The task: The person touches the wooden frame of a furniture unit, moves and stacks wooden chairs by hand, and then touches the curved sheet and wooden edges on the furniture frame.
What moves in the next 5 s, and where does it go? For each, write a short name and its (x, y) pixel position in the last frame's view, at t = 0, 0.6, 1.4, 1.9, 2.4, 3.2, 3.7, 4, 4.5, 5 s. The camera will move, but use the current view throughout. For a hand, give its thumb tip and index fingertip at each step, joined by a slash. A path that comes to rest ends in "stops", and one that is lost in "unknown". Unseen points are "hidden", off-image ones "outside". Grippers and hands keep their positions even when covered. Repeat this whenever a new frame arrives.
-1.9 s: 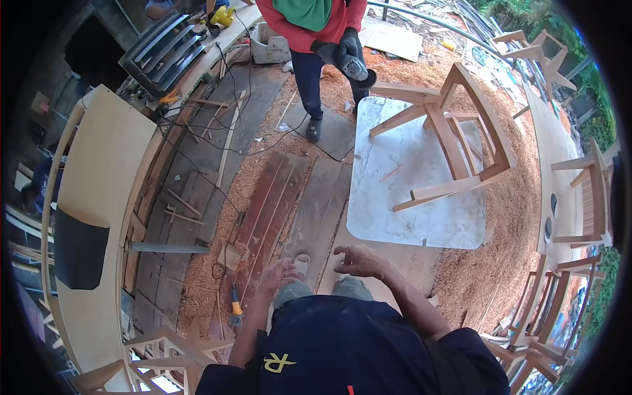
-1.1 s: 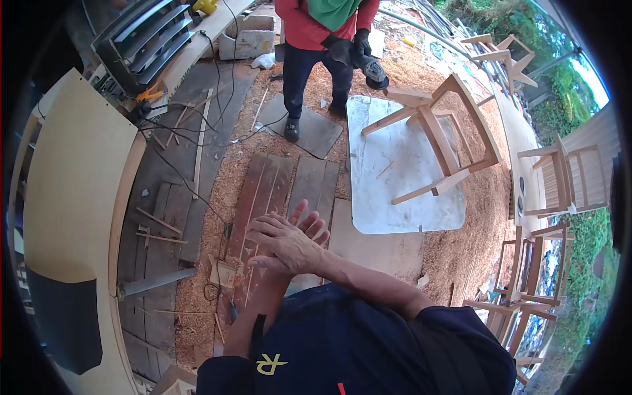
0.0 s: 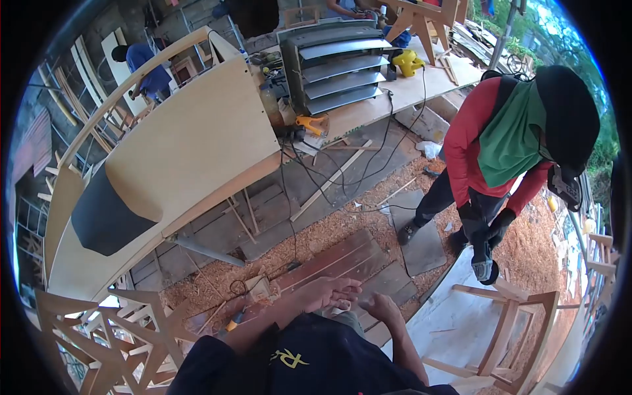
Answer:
left hand: (346, 280)/(358, 287) (247, 85)/(244, 71) (243, 58)/(224, 67) (237, 45)/(222, 62) (253, 48)/(237, 60) (242, 52)/(234, 60) (238, 53)/(231, 61) stops
right hand: (361, 304)/(366, 299) (353, 251)/(362, 253) (376, 152)/(386, 159) (410, 95)/(419, 104) (406, 93)/(413, 92) (404, 96)/(407, 91) stops

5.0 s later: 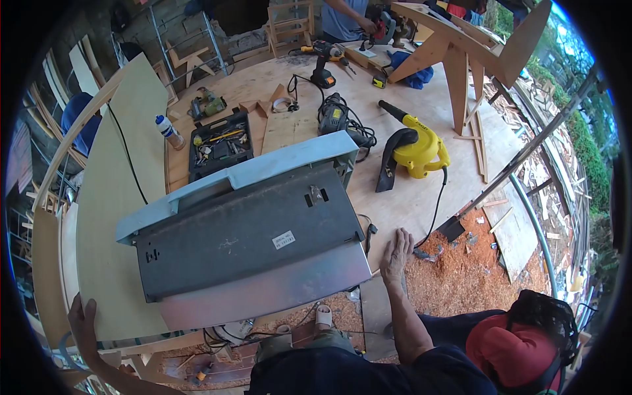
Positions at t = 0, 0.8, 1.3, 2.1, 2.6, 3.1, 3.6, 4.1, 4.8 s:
left hand: (90, 303)/(89, 295) (90, 303)/(86, 289) (83, 305)/(78, 293) (93, 346)/(93, 343) (101, 353)/(90, 337) (99, 355)/(92, 341) (99, 356)/(90, 338) outside (363, 390)/outside
right hand: (392, 243)/(400, 230) (390, 243)/(399, 231) (362, 303)/(365, 316) (292, 337)/(282, 311) (278, 342)/(281, 308) (283, 340)/(283, 307) (280, 339)/(278, 307) (288, 368)/(292, 359) outside

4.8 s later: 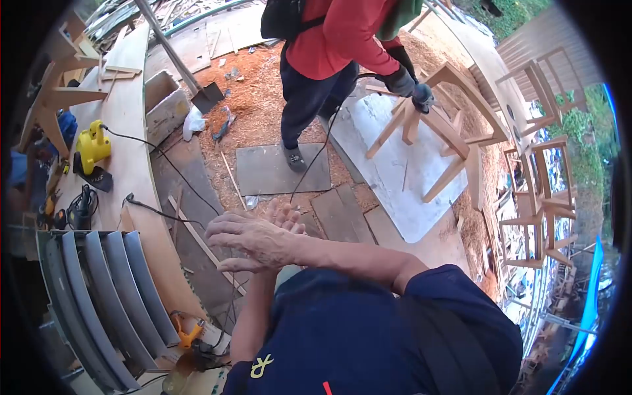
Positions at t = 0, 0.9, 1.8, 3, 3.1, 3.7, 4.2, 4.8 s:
left hand: (248, 222)/(272, 205) (442, 265)/(437, 180) (566, 243)/(569, 242) unknown
right hand: (224, 269)/(218, 245) (492, 261)/(499, 256) (571, 294)/(575, 292) (418, 318)/(412, 314) (358, 323)/(352, 323) (320, 357)/(317, 355) (314, 374)/(308, 370) (300, 361)/(295, 356)

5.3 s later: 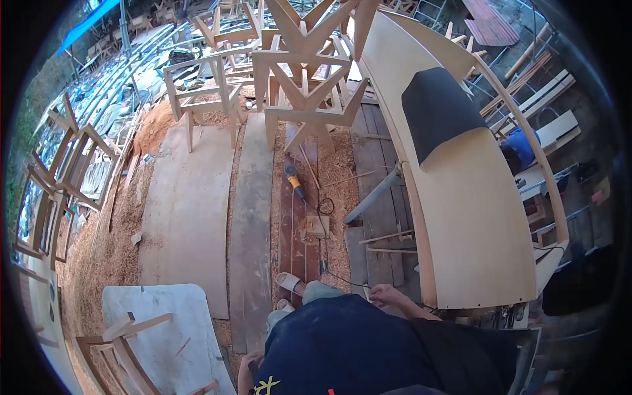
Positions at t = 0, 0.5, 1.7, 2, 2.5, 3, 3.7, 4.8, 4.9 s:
left hand: (257, 347)/(256, 343) (259, 330)/(261, 328) (543, 209)/(540, 198) (526, 218)/(520, 204) (526, 217)/(522, 203) (451, 237)/(463, 222) (286, 266)/(284, 269) (213, 56)/(234, 54) (214, 42)/(232, 45)
right hand: (370, 297)/(370, 296) (369, 310)/(369, 310) (494, 279)/(501, 277) (540, 253)/(544, 259) (530, 252)/(529, 261) (522, 260)/(530, 260) (369, 297)/(369, 295) (300, 179)/(300, 181) (294, 171)/(295, 173)

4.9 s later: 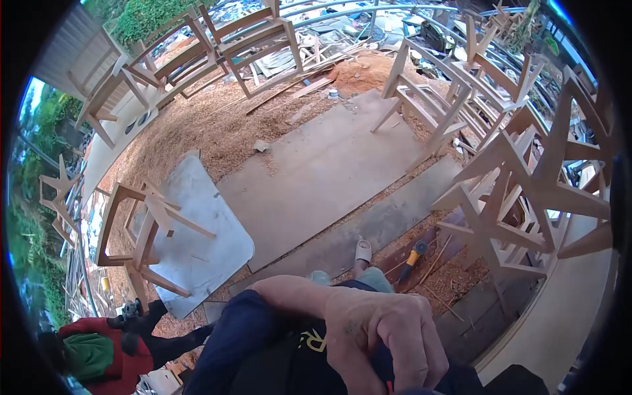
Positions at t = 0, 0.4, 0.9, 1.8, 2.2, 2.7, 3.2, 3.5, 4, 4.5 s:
left hand: outside (497, 244)/(495, 258) (404, 164)/(407, 154) (331, 138)/(330, 143) (312, 153)/(311, 156) (311, 103)/(310, 109) (316, 80)/(315, 84) (323, 73)/(322, 73) (340, 62)/(342, 63) (362, 63)/(366, 65)
right hand: (403, 298)/(402, 298) (428, 241)/(427, 243) (422, 219)/(422, 222) (405, 177)/(405, 181) (410, 141)/(410, 146) (390, 97)/(391, 101) (394, 101)/(394, 103) (397, 94)/(396, 97) (403, 94)/(402, 98) (322, 116)/(320, 120)

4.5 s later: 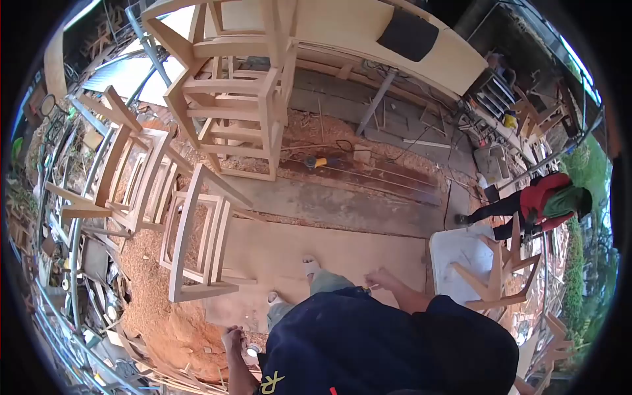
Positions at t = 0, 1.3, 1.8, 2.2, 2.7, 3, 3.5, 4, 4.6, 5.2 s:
left hand: (240, 330)/(236, 326) (289, 220)/(292, 223) (326, 167)/(326, 169) (335, 172)/(335, 173) (378, 143)/(376, 148) (384, 147)/(382, 149) (461, 87)/(459, 85) (480, 54)/(472, 50) stops
right hand: (365, 277)/(366, 278) (392, 248)/(391, 250) (391, 246)/(389, 247) (413, 212)/(410, 217) (421, 212)/(418, 216) (425, 216)/(422, 219) (451, 189)/(449, 191) (465, 184)/(463, 187) (476, 167)/(474, 170) (475, 157)/(474, 159)

